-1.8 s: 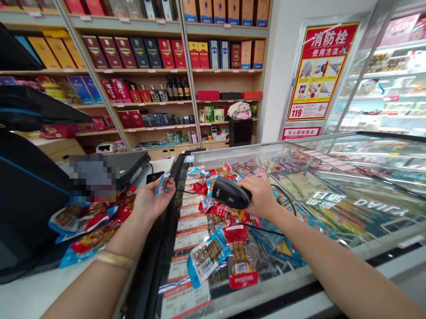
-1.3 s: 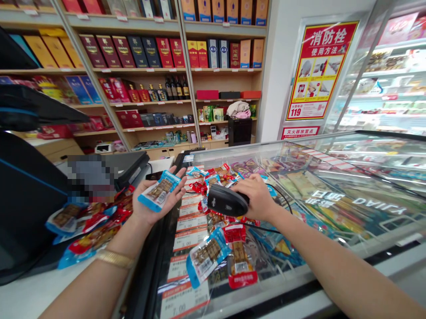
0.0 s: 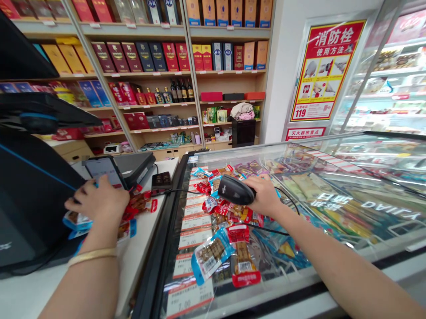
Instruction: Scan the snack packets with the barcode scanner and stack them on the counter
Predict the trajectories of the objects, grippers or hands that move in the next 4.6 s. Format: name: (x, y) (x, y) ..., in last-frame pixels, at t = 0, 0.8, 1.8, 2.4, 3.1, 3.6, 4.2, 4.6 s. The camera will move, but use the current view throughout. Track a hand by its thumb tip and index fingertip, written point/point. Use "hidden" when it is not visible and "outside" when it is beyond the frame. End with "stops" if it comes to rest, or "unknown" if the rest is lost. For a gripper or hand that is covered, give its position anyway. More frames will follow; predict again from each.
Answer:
black barcode scanner: (236, 190) (237, 187) (230, 202) (232, 200) (240, 183) (242, 180) (240, 181) (240, 183)
blue-edged snack packet: (212, 255) (212, 256) (185, 190) (181, 186) (95, 207) hidden hidden hidden
blue-edged snack packet: hidden hidden hidden hidden (218, 185) (218, 185) (216, 186) (206, 192)
left hand: (121, 181)/(108, 163) (220, 247)/(208, 242) (186, 186)/(183, 187) (180, 181)/(176, 185) (142, 177)/(141, 174) (204, 203)/(213, 201) (217, 194)/(220, 192) (206, 195)/(200, 183)
right hand: (238, 198)/(237, 189) (242, 195)/(240, 186) (234, 211)/(233, 200) (235, 209)/(235, 200) (244, 192)/(243, 185) (245, 189)/(245, 182) (244, 192)/(243, 182) (243, 192)/(243, 186)

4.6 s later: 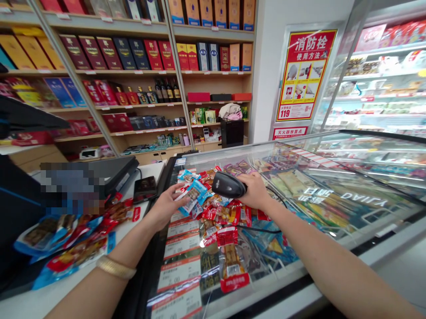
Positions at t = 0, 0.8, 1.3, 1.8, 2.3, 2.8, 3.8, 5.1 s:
black barcode scanner: (229, 185) (223, 195) (231, 188) (246, 188) (245, 188) (246, 190) (240, 208) (243, 198)
blue-edged snack packet: (193, 197) (184, 185) (131, 195) (144, 203) stops
red-edged snack packet: (232, 262) (232, 262) (232, 262) (232, 262) (225, 248) (197, 201) (190, 204) (129, 197)
left hand: (193, 200)/(188, 187) (187, 190)/(180, 186) (133, 197)/(132, 191) (176, 219)/(172, 218) (222, 260)/(217, 252) (198, 210)/(188, 206) (190, 209)/(189, 206) (140, 204)/(135, 200)
right hand: (232, 194)/(232, 188) (229, 202)/(226, 195) (237, 194)/(234, 187) (249, 196)/(248, 188) (249, 195)/(246, 187) (249, 194)/(245, 187) (247, 205)/(241, 200) (247, 199)/(245, 194)

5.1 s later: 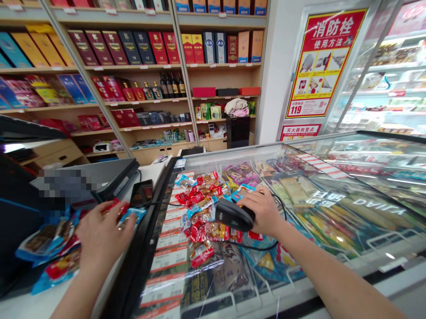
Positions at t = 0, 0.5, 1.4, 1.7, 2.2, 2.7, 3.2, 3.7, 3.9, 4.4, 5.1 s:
red-edged snack packet: (118, 211) (111, 218) (111, 218) (111, 218) (111, 218) (111, 218) (111, 218) (111, 218) (111, 218) hidden hidden
clear snack packet with orange filling: hidden hidden (190, 212) (178, 205) (156, 207) (178, 206) (186, 208) (186, 209) (165, 204) (107, 214) (104, 222)
red-edged snack packet: hidden hidden hidden hidden hidden hidden hidden hidden hidden (196, 235) (200, 227)
left hand: (132, 214)/(129, 208) (193, 223)/(187, 217) (185, 220)/(187, 212) (175, 208)/(173, 209) (172, 220)/(165, 214) (169, 208)/(171, 213) (174, 212)/(179, 212) (175, 214)/(180, 211) (151, 210)/(157, 208) (119, 211)/(106, 202) (197, 230)/(204, 226)

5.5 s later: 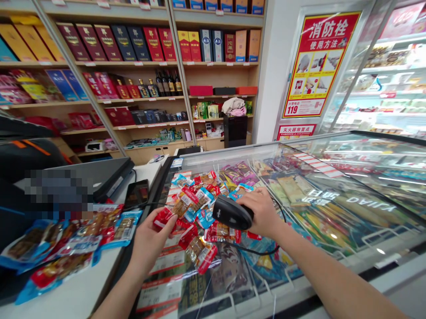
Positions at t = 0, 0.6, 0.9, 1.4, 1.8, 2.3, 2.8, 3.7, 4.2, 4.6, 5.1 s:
black barcode scanner: (233, 213) (230, 219) (231, 217) (232, 214) (233, 213) (232, 214) (229, 223) (230, 220) (233, 212) stops
red-edged snack packet: (176, 209) (176, 212) (170, 208) (66, 227) (56, 243) stops
red-edged snack packet: (198, 249) (198, 249) (198, 249) (198, 249) (198, 249) (193, 248) (175, 221) (123, 215) (122, 225) stops
blue-edged snack packet: (197, 204) (197, 204) (197, 204) (197, 204) (197, 204) (197, 204) (197, 204) (197, 204) (197, 204) (195, 202) (183, 202)
left hand: (177, 215)/(171, 213) (176, 217)/(168, 220) (170, 214)/(169, 206) (102, 223)/(103, 221) (184, 245)/(191, 226) (182, 254)/(185, 245) (178, 225)/(172, 218) (131, 216)/(123, 216) (173, 216)/(173, 203) (186, 218)/(186, 209) (176, 214)/(169, 211)
right hand: (237, 215)/(236, 209) (238, 219)/(233, 214) (238, 218)/(234, 212) (238, 216)/(235, 210) (236, 217)/(236, 210) (235, 218)/(235, 210) (238, 224)/(232, 217) (236, 223)/(232, 217) (238, 215)/(237, 209) stops

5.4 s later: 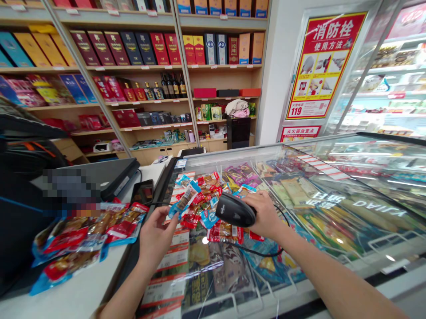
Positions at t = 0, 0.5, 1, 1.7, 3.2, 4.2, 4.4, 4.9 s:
black barcode scanner: (236, 209) (237, 209) (239, 207) (241, 200) (231, 231) (236, 215) (239, 207) (238, 205)
blue-edged snack packet: (185, 199) (186, 200) (111, 212) (125, 211) (125, 211) hidden hidden hidden
blue-edged snack packet: (210, 214) (210, 214) (210, 214) (214, 212) (189, 227) (123, 214) (131, 213) (131, 213)
left hand: (179, 214)/(172, 214) (180, 214)/(173, 215) (109, 222)/(114, 219) (211, 224)/(211, 209) (176, 218)/(181, 224) (107, 220)/(112, 215) (142, 205)/(147, 199) (186, 208)/(190, 201)
right hand: (239, 218)/(238, 210) (239, 216)/(238, 210) (243, 212)/(239, 207) (245, 207)/(243, 200) (240, 232)/(234, 226) (241, 219)/(238, 212) (243, 211)/(241, 206) (243, 210)/(240, 203)

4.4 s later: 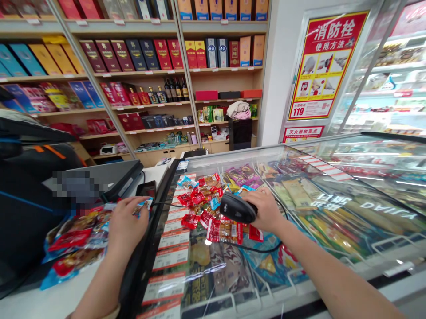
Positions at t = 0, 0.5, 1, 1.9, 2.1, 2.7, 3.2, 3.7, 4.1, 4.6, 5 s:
red-edged snack packet: (192, 198) (195, 200) (191, 203) (185, 198) (139, 196) (120, 218) (120, 218) (120, 218) (120, 218) (120, 218) hidden
red-edged snack packet: (194, 218) (194, 218) (194, 218) (194, 218) (194, 218) (194, 218) (189, 203) (182, 200) (189, 200) (158, 193) (117, 211)
left hand: (145, 206)/(150, 199) (187, 208)/(191, 202) (183, 199)/(185, 204) (181, 197)/(180, 199) (135, 200)/(133, 199) (184, 209)/(183, 202) (185, 212)/(188, 209) (179, 201)/(173, 194) (183, 204)/(179, 196) (151, 198)/(149, 197) (117, 212)/(119, 209)
right hand: (242, 212)/(240, 207) (242, 211)/(240, 203) (242, 211)/(239, 203) (240, 217)/(239, 211) (242, 215)/(239, 209) (243, 212)/(239, 206) (243, 213)/(239, 207) (240, 215)/(239, 209) (238, 220)/(238, 211) (240, 216)/(239, 209) (243, 211)/(240, 204)

